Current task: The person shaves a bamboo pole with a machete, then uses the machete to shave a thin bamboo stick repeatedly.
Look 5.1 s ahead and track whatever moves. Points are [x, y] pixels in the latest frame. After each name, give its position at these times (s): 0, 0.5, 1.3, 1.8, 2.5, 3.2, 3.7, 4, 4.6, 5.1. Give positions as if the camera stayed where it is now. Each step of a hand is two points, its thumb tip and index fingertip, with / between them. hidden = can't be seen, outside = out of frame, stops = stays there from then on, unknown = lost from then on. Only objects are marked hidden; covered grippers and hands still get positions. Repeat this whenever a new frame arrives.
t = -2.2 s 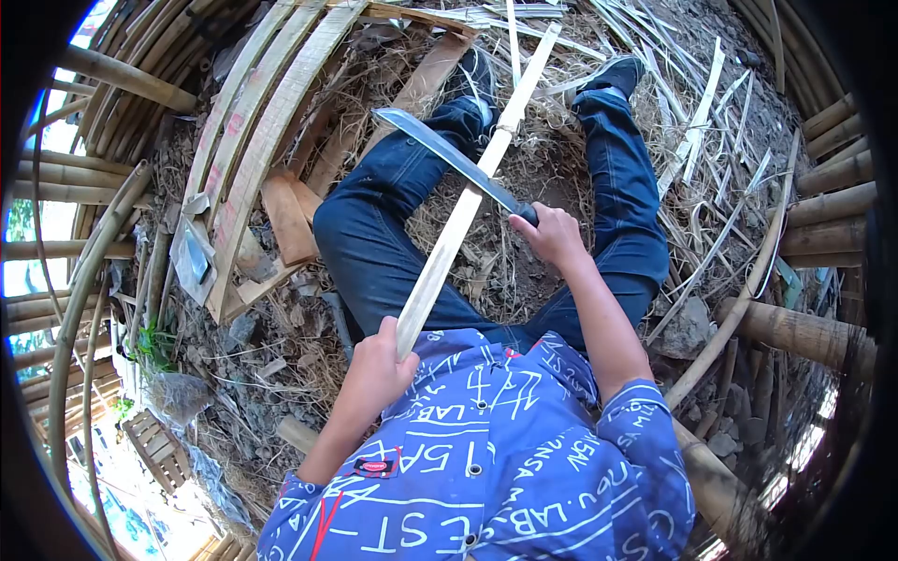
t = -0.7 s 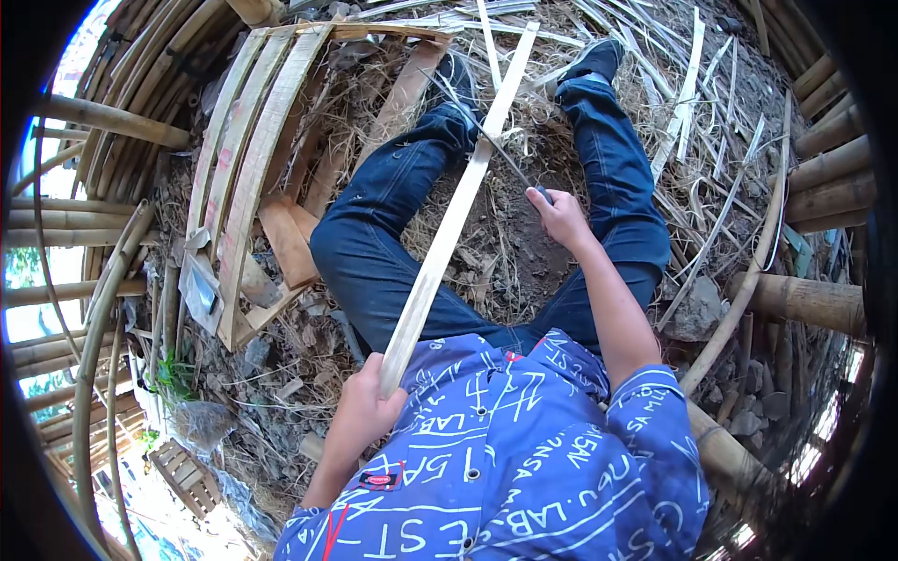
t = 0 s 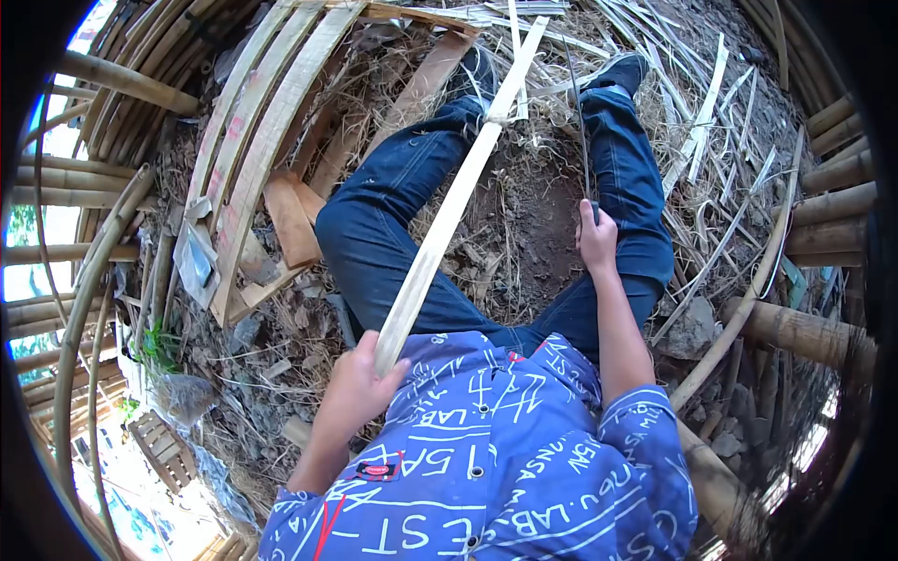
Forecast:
machete with black handle: [585, 151] [435, 204] [426, 254] [468, 207] [527, 148] [547, 177] [544, 190] [531, 194] [546, 217] [553, 215]
long flat bamboo strip: [457, 196] [487, 189] [513, 195] [502, 205] [481, 215] [497, 178] [495, 181] [498, 180] [502, 181] [501, 164]
left hand: [406, 359]/[382, 349] [426, 344]/[401, 329] [467, 319]/[464, 330] [455, 331]/[453, 339] [415, 354]/[415, 359] [424, 314]/[404, 313] [425, 314]/[414, 328] [428, 311]/[420, 327] [442, 333]/[424, 332] [428, 336]/[402, 327]
right hand: [583, 197]/[580, 223] [483, 296]/[494, 306] [492, 313]/[507, 311] [525, 257]/[545, 263] [562, 197]/[586, 205] [551, 203]/[550, 232] [548, 217]/[523, 243] [537, 226]/[520, 255] [559, 240]/[525, 270] [571, 223]/[542, 254]

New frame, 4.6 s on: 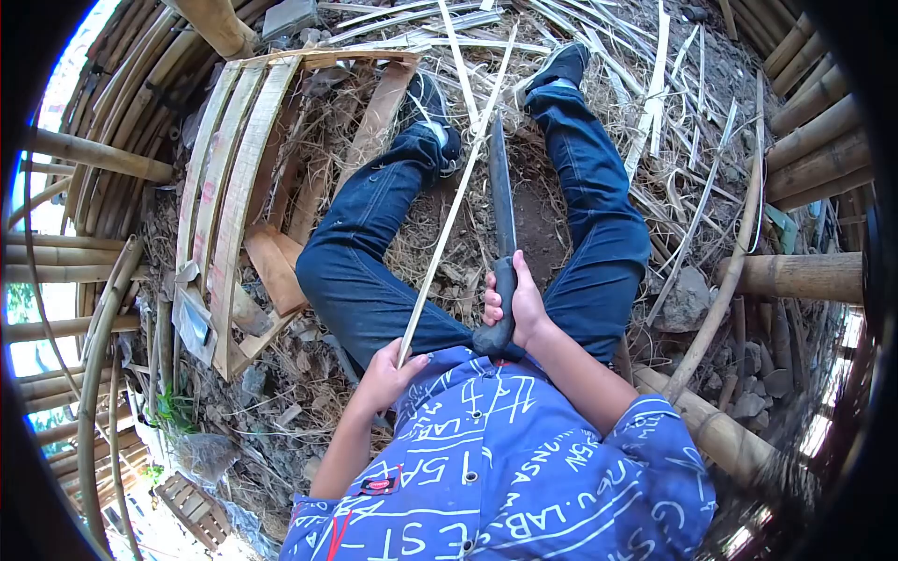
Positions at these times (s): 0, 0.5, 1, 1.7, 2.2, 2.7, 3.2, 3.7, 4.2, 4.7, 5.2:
machete with black handle: [504, 224] [509, 221] [488, 228] [523, 217] [484, 233] [490, 197] [477, 209] [518, 205] [436, 209] [490, 147] [529, 135]
long flat bamboo strip: [457, 199] [452, 184] [456, 171] [434, 184] [426, 163] [405, 163] [337, 149] [440, 159] [473, 186] [476, 207] [468, 190]
left hand: [427, 353]/[411, 355] [412, 359]/[387, 354] [407, 341]/[380, 336] [389, 336]/[365, 339] [385, 330]/[365, 334] [375, 327]/[355, 335] [348, 318]/[330, 332] [404, 315]/[377, 327] [422, 337]/[399, 341] [412, 394]/[400, 387] [415, 381]/[397, 378]
right hand: [521, 244]/[493, 279] [528, 225]/[505, 261] [511, 240]/[495, 281] [541, 244]/[513, 280] [500, 241]/[478, 275] [506, 209]/[480, 243] [487, 212]/[470, 240] [532, 252]/[500, 282] [485, 267]/[507, 275] [541, 200]/[568, 198] [552, 206]/[560, 212]

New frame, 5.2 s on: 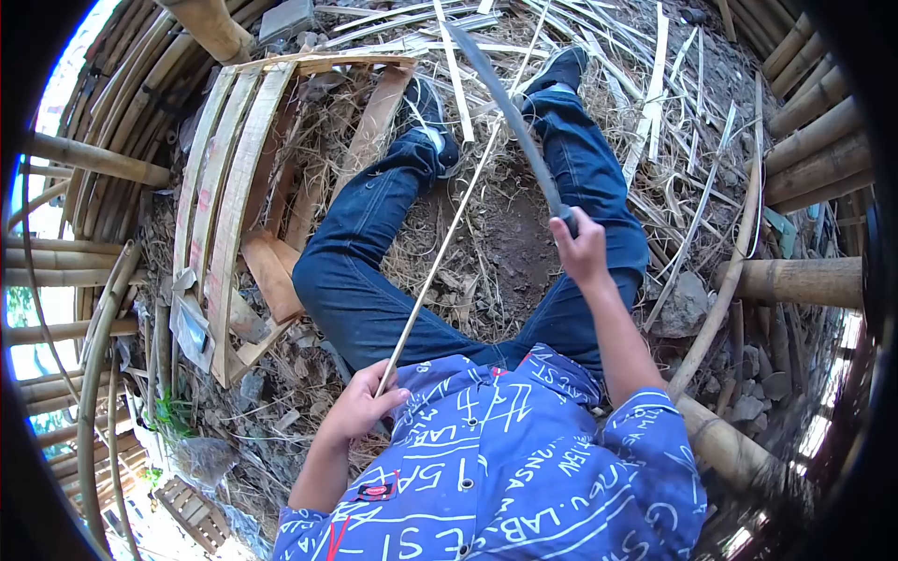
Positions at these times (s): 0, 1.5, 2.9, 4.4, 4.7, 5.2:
machete with black handle: [526, 143] [506, 143] [456, 192] [366, 308] [380, 292] [464, 191]
long flat bamboo strip: [464, 199] [495, 212] [454, 177] [476, 207] [475, 214] [458, 223]
left hand: [412, 391]/[394, 388] [372, 371]/[347, 366] [361, 315]/[353, 316] [416, 342]/[408, 342] [415, 349]/[407, 344] [414, 354]/[403, 357]
right hand: [549, 215]/[558, 221] [563, 196]/[595, 196] [507, 240]/[538, 237] [436, 344]/[464, 329] [446, 326]/[478, 314] [499, 236]/[519, 248]

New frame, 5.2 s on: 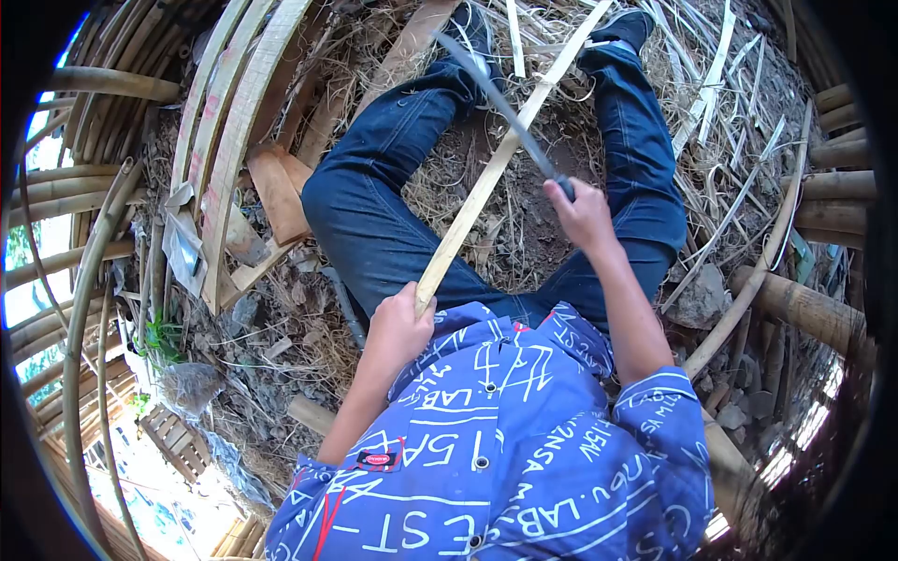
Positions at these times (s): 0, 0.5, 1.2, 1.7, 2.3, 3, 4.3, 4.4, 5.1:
machete with black handle: [514, 123] [403, 201] [513, 102] [509, 91] [533, 85] [369, 262] [397, 234] [435, 176] [530, 122]
left hand: [431, 295]/[418, 296] [438, 284]/[424, 283] [428, 310]/[415, 310] [408, 317]/[402, 314] [402, 320]/[395, 321] [439, 312]/[424, 311] [440, 307]/[424, 302] [438, 312]/[422, 309] [431, 314]/[420, 304]
right hand: [546, 180]/[562, 197] [487, 262]/[515, 248] [550, 152]/[571, 165] [559, 133]/[587, 136] [577, 135]/[606, 140] [459, 306]/[494, 289] [485, 287]/[516, 272] [507, 242]/[536, 241] [551, 187]/[558, 211]

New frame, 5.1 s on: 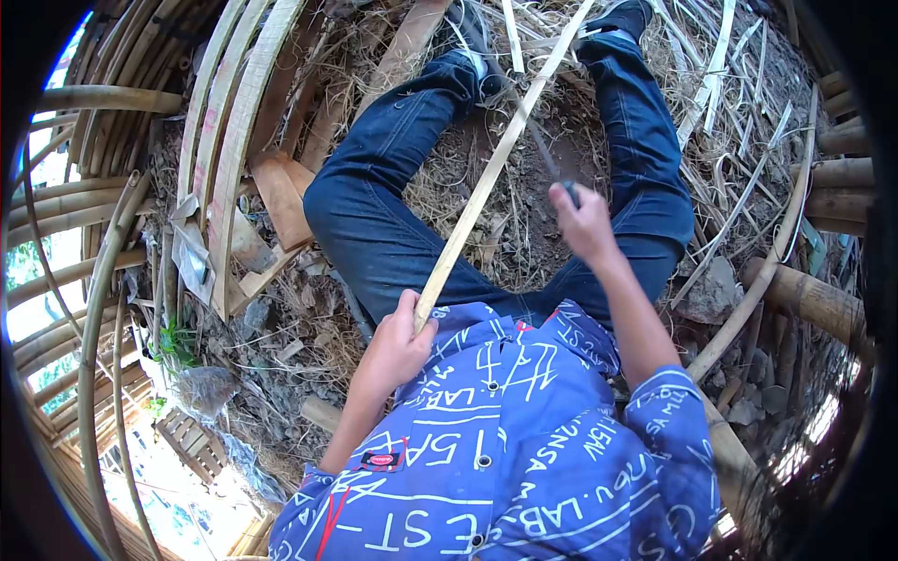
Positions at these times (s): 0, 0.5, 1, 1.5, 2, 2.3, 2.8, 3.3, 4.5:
machete with black handle: [526, 119] [395, 229] [382, 261] [400, 213] [402, 213] [414, 203] [412, 209] [402, 235] [394, 242]
long flat bamboo strip: [495, 164] [493, 164] [500, 174] [485, 171] [484, 173] [484, 172] [484, 175] [482, 177] [494, 160]
left hand: [432, 317]/[421, 307] [432, 324]/[433, 314] [443, 321]/[456, 301] [428, 323]/[430, 316] [424, 323]/[424, 316] [422, 325]/[424, 318] [418, 326]/[421, 319] [425, 325]/[426, 316] [425, 334]/[427, 318]
right hand: [549, 185]/[559, 208] [485, 276]/[515, 262] [472, 304]/[508, 287] [484, 257]/[520, 239] [491, 251]/[528, 233] [508, 242]/[539, 221] [508, 240]/[539, 218] [491, 270]/[527, 251] [482, 290]/[517, 276]

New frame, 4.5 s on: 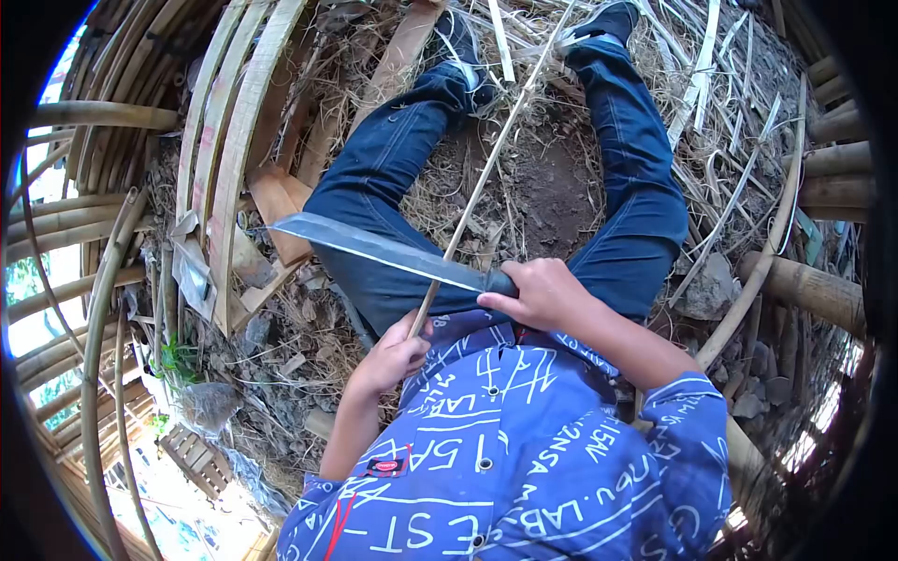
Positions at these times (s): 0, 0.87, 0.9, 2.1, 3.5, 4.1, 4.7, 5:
machete with black handle: [393, 254] [418, 200] [421, 195] [501, 119] [379, 279] [393, 278] [472, 176] [466, 180]
long flat bamboo strip: [488, 170] [486, 177] [486, 177] [468, 171] [489, 169] [487, 173] [477, 172] [471, 173]
left hand: [426, 343]/[428, 327] [428, 335]/[428, 329] [428, 335]/[428, 329] [389, 366]/[384, 355] [426, 349]/[427, 332] [426, 351]/[429, 333] [403, 360]/[406, 344] [396, 366]/[398, 348]
right hand: [481, 298]/[515, 283] [503, 242]/[538, 229] [504, 239]/[539, 227] [568, 158]/[599, 152] [465, 311]/[501, 292] [478, 300]/[513, 276] [549, 220]/[582, 211] [543, 220]/[575, 207]

